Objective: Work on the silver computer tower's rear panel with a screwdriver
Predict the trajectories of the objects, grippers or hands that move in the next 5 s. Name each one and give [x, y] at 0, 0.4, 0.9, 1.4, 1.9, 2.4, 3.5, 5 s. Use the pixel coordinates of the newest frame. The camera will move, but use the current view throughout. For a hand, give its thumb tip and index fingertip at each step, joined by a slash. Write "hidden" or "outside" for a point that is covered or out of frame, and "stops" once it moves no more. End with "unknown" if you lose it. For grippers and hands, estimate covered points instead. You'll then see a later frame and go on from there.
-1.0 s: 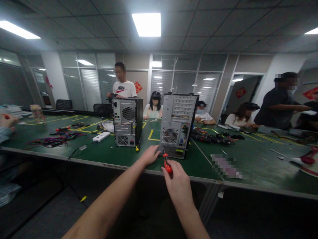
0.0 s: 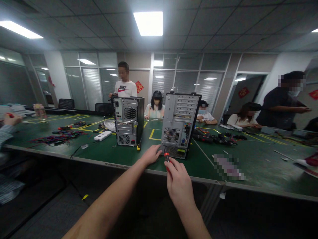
right hand: [170, 169]/[163, 163] [167, 166]/[167, 164] [167, 166]/[168, 162] [167, 165]/[169, 161] [167, 166]/[167, 164] [166, 166]/[167, 163] [170, 167]/[166, 162] [166, 166]/[169, 159]

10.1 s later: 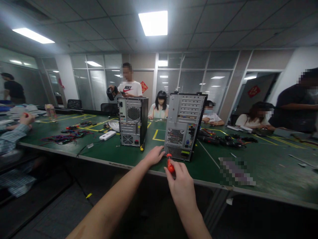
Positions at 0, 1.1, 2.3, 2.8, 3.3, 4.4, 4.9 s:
right hand: [169, 167]/[168, 161] [169, 166]/[171, 166] [172, 167]/[169, 163] [171, 166]/[173, 165] [169, 168]/[171, 168] [170, 167]/[173, 164] [171, 166]/[171, 161]

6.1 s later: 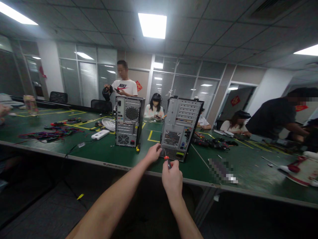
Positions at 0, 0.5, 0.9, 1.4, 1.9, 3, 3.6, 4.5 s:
red and black screwdriver: [167, 160] [174, 167] [178, 178] [176, 182] [173, 185] [165, 187] [166, 187] [167, 186]
left hand: [161, 149]/[162, 149] [150, 149]/[152, 148] [156, 155]/[156, 153] [155, 154]/[156, 153] [152, 152]/[153, 151] [157, 160]/[157, 158] [158, 163]/[158, 161] [159, 163]/[160, 160]
right hand: [168, 162]/[168, 165] [175, 172]/[175, 175] [179, 186]/[180, 183] [176, 191]/[177, 188] [174, 194]/[174, 191] [166, 200]/[166, 193] [167, 198]/[167, 192] [171, 195]/[169, 194]

